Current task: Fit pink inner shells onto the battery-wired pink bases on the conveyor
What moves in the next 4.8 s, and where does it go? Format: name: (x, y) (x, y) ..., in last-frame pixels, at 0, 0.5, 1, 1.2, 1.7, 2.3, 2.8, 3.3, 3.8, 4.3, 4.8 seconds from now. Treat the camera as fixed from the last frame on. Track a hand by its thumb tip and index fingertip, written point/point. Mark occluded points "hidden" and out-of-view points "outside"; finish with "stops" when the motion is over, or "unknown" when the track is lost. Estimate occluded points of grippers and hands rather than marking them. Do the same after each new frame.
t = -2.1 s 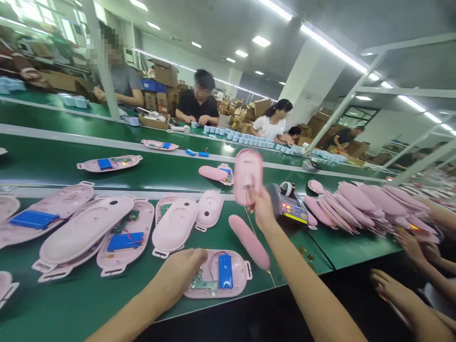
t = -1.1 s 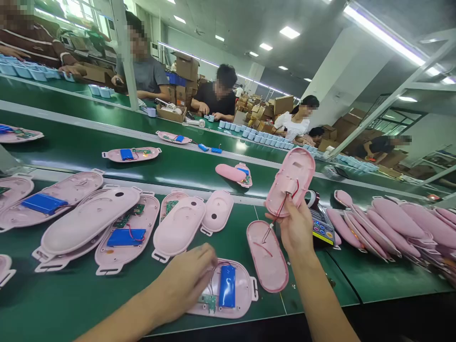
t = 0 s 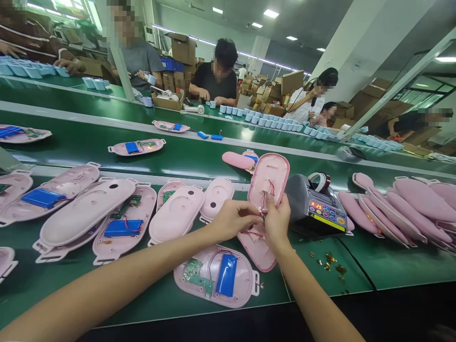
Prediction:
pink inner shell with red wires: (269, 183) (271, 190) (268, 187) (266, 185) (306, 211) (246, 245) (217, 240) (205, 249) (215, 242) (220, 243) (198, 244)
pink base with blue battery: (216, 276) (216, 276) (216, 276) (216, 276) (219, 274) (216, 287) stops
left hand: (261, 220)/(260, 221) (256, 210)/(249, 210) (257, 219)/(253, 214) (250, 214)/(254, 214) (198, 253)/(215, 244) (184, 259)/(190, 265) (190, 251)/(185, 234) (197, 252)/(193, 232) (200, 243)/(205, 227) (203, 248)/(207, 232) (195, 251)/(202, 240)
right hand: (269, 193)/(268, 190) (276, 197)/(275, 200) (276, 195)/(273, 199) (276, 194)/(273, 196) (310, 212)/(307, 207) (255, 233)/(256, 219) (225, 235)/(227, 218) (201, 234)/(208, 237) (294, 231)/(288, 234) (304, 242)/(305, 246) (201, 231)/(205, 235)

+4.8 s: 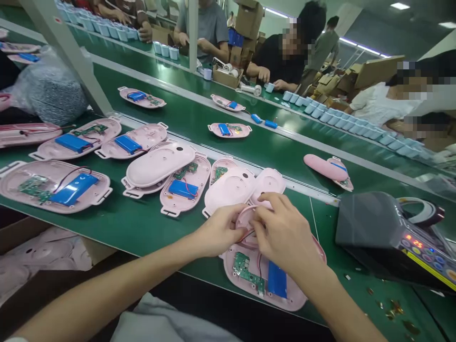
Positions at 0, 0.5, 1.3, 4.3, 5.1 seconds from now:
pink inner shell with red wires: (255, 226) (281, 236) (282, 227) (332, 160) (332, 160)
pink inner shell with red wires: (313, 251) (313, 251) (313, 251) (388, 241) (384, 274)
pink base with blue battery: (229, 130) (229, 130) (229, 130) (274, 249) (269, 257)
left hand: (252, 232)/(259, 223) (266, 222)/(257, 219) (252, 214)/(257, 209) (259, 247)/(247, 211) (248, 239)/(260, 244)
right hand: (260, 214)/(262, 220) (426, 281)/(390, 275) (266, 245)/(254, 251) (386, 247)/(368, 238) (396, 270)/(376, 258)

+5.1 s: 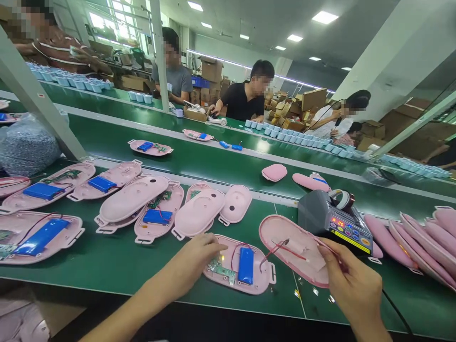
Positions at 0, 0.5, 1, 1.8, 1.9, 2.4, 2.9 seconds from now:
pink inner shell with red wires: (298, 250) (236, 242) (232, 243) (242, 236) (235, 237) (228, 240) (239, 240)
left hand: (216, 252)/(229, 254) (218, 235)/(215, 229) (226, 240)/(225, 233) (227, 238)/(229, 233) (226, 238)/(230, 230) (217, 241)/(224, 233) (227, 236)/(225, 234)
right hand: (318, 248)/(311, 244) (256, 227)/(251, 228) (228, 231)/(222, 226) (305, 252)/(299, 258) (257, 242)/(252, 250) (246, 234)/(255, 233) (351, 252)/(341, 249)

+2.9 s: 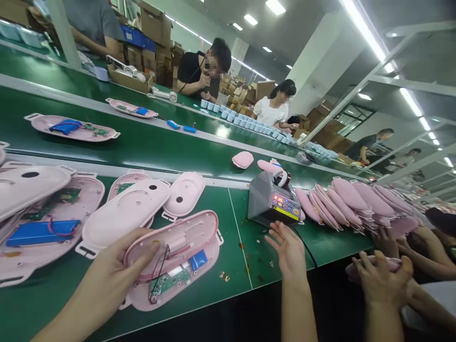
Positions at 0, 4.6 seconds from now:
pink inner shell with red wires: (172, 245) (210, 158)
right hand: (284, 224)/(278, 223) (274, 293)/(282, 284)

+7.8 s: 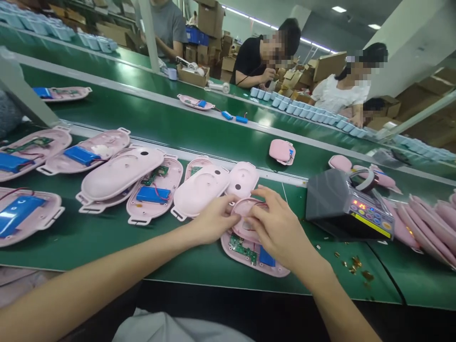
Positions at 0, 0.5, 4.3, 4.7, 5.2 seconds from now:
pink inner shell with red wires: (251, 220) (256, 215) (263, 130) stops
pink inner shell with red wires: hidden hidden hidden (293, 225) (319, 225)
pink base with blue battery: hidden hidden (273, 241) (256, 239) (260, 239)
left hand: (245, 218)/(249, 209) (243, 213)/(246, 203) (259, 305)/(268, 258) (263, 278)/(276, 266) (263, 222)/(272, 214)
right hand: (252, 215)/(250, 221) (373, 237)/(355, 245) unknown

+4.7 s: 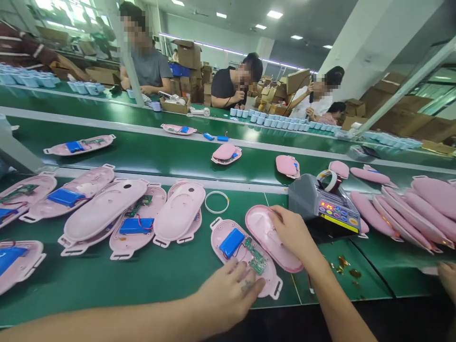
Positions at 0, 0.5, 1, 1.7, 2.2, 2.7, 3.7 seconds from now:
pink inner shell with red wires: (274, 237) (295, 234) (273, 243) (272, 253) (279, 248) (255, 238) (234, 230)
pink base with blue battery: (244, 256) (244, 257) (226, 262) (224, 269) (240, 273) stops
left hand: (251, 298)/(264, 282) (245, 238)/(254, 229) (199, 252)/(204, 255) (216, 241)/(216, 245) (222, 232)/(220, 236) (231, 237)/(220, 225) (228, 229)/(225, 227)
right hand: (269, 213)/(265, 218) (301, 215)/(298, 215) (288, 239)/(293, 208) (290, 239)/(283, 226) (301, 247)/(305, 236) (275, 235)/(280, 225) (250, 227)/(248, 219)

